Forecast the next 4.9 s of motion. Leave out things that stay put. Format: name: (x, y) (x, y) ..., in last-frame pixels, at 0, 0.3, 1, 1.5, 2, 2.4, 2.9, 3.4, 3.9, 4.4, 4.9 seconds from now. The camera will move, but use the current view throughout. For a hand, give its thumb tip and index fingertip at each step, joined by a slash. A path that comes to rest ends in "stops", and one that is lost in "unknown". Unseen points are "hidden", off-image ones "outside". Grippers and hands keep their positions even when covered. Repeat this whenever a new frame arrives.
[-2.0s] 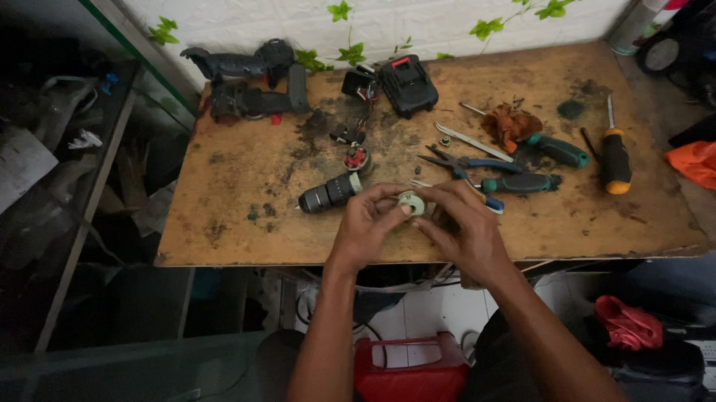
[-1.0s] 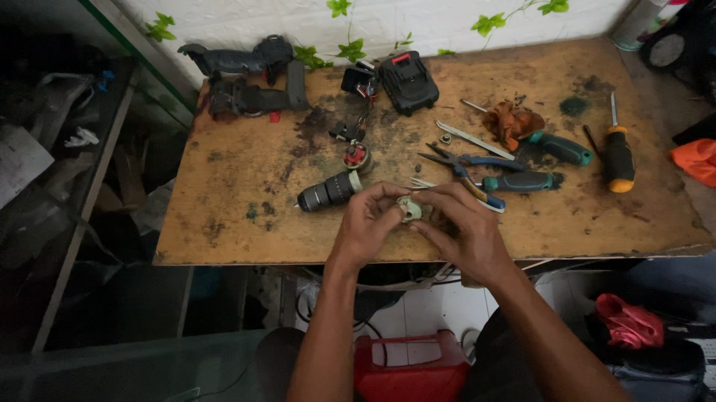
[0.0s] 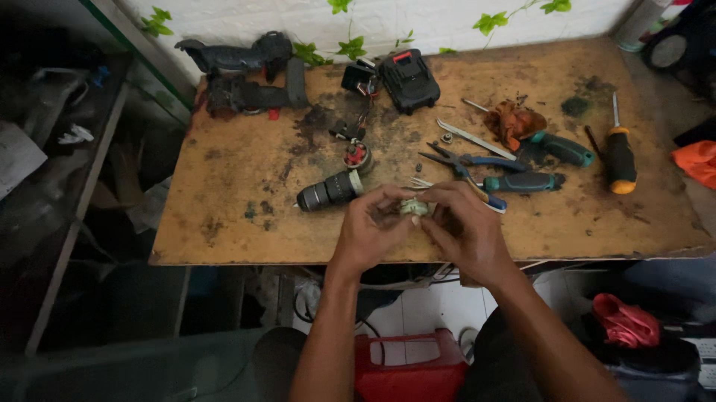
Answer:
round pale gearbox cover: (414, 207) (417, 206) (418, 198) (418, 199) (419, 199) (417, 203) (416, 202) (415, 199) (417, 185) stops
left hand: (416, 217)/(417, 197) (422, 217)/(420, 192) (421, 211)/(417, 185) (421, 214)/(419, 188) (421, 213)/(420, 188) (426, 215)/(421, 188) (422, 214)/(420, 190) (431, 211)/(417, 191) (412, 213)/(382, 172) (357, 221)/(338, 166) (344, 210)/(320, 170)
right hand: (420, 220)/(419, 199) (428, 215)/(426, 196) (429, 212)/(429, 189) (425, 213)/(426, 191) (428, 211)/(431, 195) (429, 207)/(427, 204) (429, 209)/(428, 207) (424, 217)/(422, 193) (429, 200)/(438, 173) (420, 203)/(430, 169) (424, 197)/(434, 167)

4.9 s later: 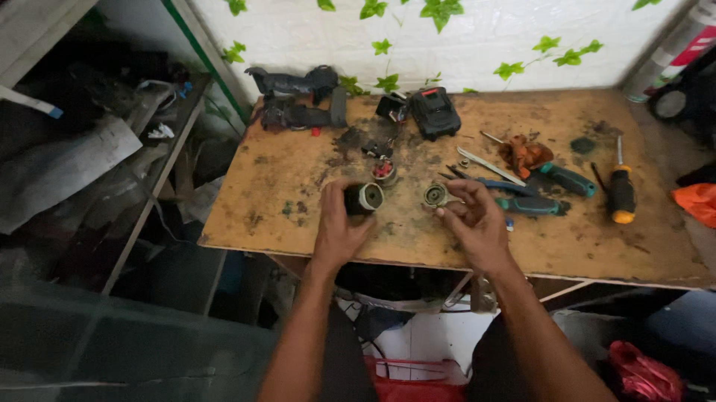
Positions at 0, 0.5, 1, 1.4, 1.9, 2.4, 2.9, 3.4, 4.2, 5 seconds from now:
round pale gearbox cover: (435, 195) (433, 204) (437, 206) (450, 202) (413, 220) stops
left hand: (371, 215)/(354, 179) (377, 228)/(373, 194) (375, 224)/(371, 188) (370, 218)/(360, 183) stops
right hand: (442, 210)/(452, 185) (437, 221)/(445, 195) (440, 222)/(448, 197) (453, 211)/(457, 189) (411, 234)/(414, 213) (410, 239)/(418, 209) (408, 238)/(411, 202) stops

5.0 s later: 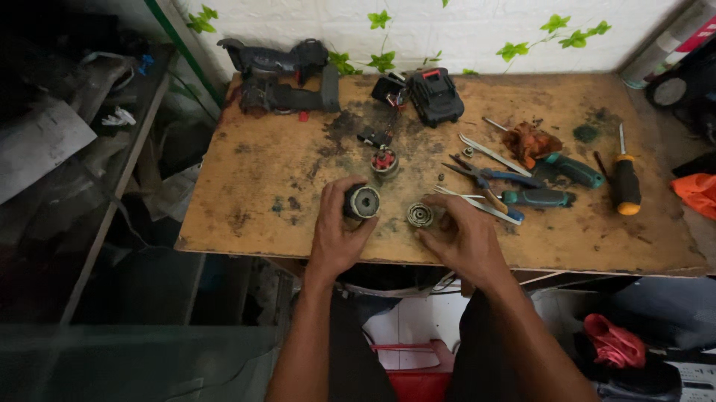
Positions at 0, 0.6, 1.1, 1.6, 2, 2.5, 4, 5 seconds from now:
black drill chuck and gearbox: (361, 202) (362, 201) (363, 201) (366, 195) (366, 193) (367, 192) (360, 195) (375, 193)
small round metal gear: (467, 152) (467, 152) (467, 152) (467, 152) (468, 150) (469, 148) hidden (486, 196)
left hand: (375, 218)/(366, 182) (373, 214)/(364, 178) (375, 213)/(366, 178) (377, 215)/(368, 178) (379, 213)/(367, 175) (377, 212)/(367, 173) (373, 210)/(367, 171) (389, 218)/(385, 172)
right hand: (419, 235)/(424, 200) (420, 233)/(424, 198) (418, 233)/(426, 201) (488, 161)/(484, 151) (469, 157)/(468, 151) (472, 145)/(471, 141) (421, 218)/(425, 213) (491, 202)/(491, 197)

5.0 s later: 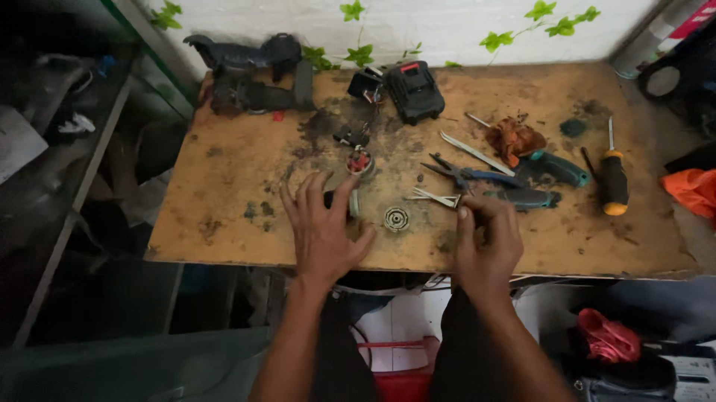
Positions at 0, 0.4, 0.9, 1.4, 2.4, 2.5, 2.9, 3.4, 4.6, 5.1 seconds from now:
small round metal gear: (460, 201) (467, 200) (468, 201) (465, 200) (468, 198) (467, 198) (462, 202) (471, 198) (502, 193) (496, 193)
tiny dark metal pinion: (420, 178) (420, 178) hidden hidden (462, 195) (460, 196) (455, 197) (462, 195) hidden hidden
left hand: (363, 223)/(356, 177) (366, 212)/(362, 169) (420, 173)/(407, 173) (421, 176)/(416, 172) (459, 194)/(457, 192) (457, 193)/(455, 190) (454, 196)/(449, 191) (461, 196)/(458, 191) (440, 158)/(441, 149) (440, 145)/(427, 143)
right hand: (466, 207)/(465, 202) (478, 206)/(473, 200) (474, 207)/(475, 201) (474, 206)/(472, 199) (481, 205)/(476, 196) (481, 204)/(477, 195) (473, 208)/(468, 197) (485, 201)/(478, 193) (507, 197)/(502, 189) (500, 196)/(497, 188)

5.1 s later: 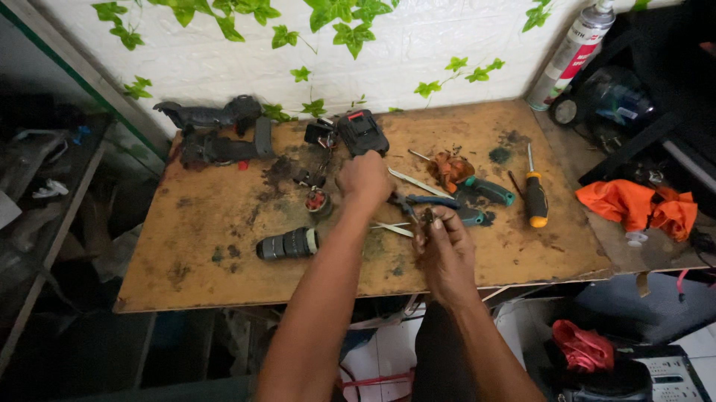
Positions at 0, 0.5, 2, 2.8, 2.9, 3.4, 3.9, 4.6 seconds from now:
round pale gearbox cover: hidden hidden (351, 252) (351, 252) (351, 252) (350, 249) (336, 255) (339, 253)
small round metal gear: (428, 216) (429, 214) (423, 219) (421, 214) (421, 214) (404, 227) (357, 247) (356, 250)
left hand: (386, 178)/(376, 177) (412, 192)/(410, 188) (418, 224)/(420, 215) (374, 247)/(359, 219) (364, 260)/(345, 229) (362, 257)/(348, 219) (359, 259)/(356, 224) (361, 257)/(359, 224)
right hand: (433, 218)/(431, 211) (434, 219)/(432, 211) (432, 219)/(430, 215) (426, 219)/(424, 215) (427, 220)/(425, 214) (412, 229)/(408, 224) (369, 249)/(365, 241) (364, 253)/(362, 244)

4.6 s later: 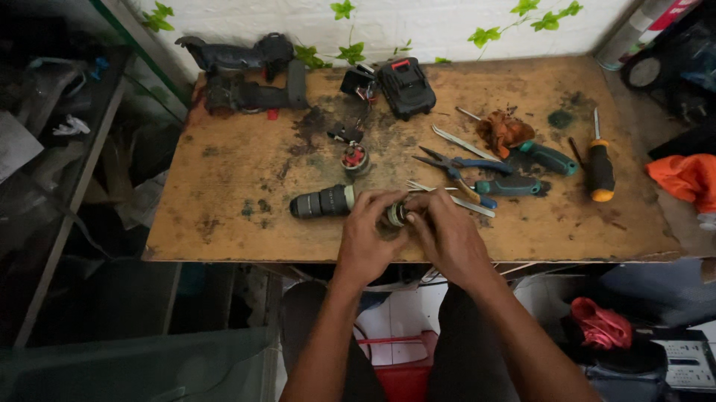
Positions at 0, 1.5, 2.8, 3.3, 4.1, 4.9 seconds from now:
left hand: (405, 220)/(406, 185) (408, 224)/(407, 189) (394, 217)/(399, 198) (393, 220)/(396, 207) (398, 215)/(399, 196) (401, 220)/(402, 194)
right hand: (410, 216)/(408, 206) (410, 218)/(409, 210) (408, 223)/(407, 216) (409, 222)/(421, 212) (410, 218)/(409, 207) (415, 217)/(412, 209)

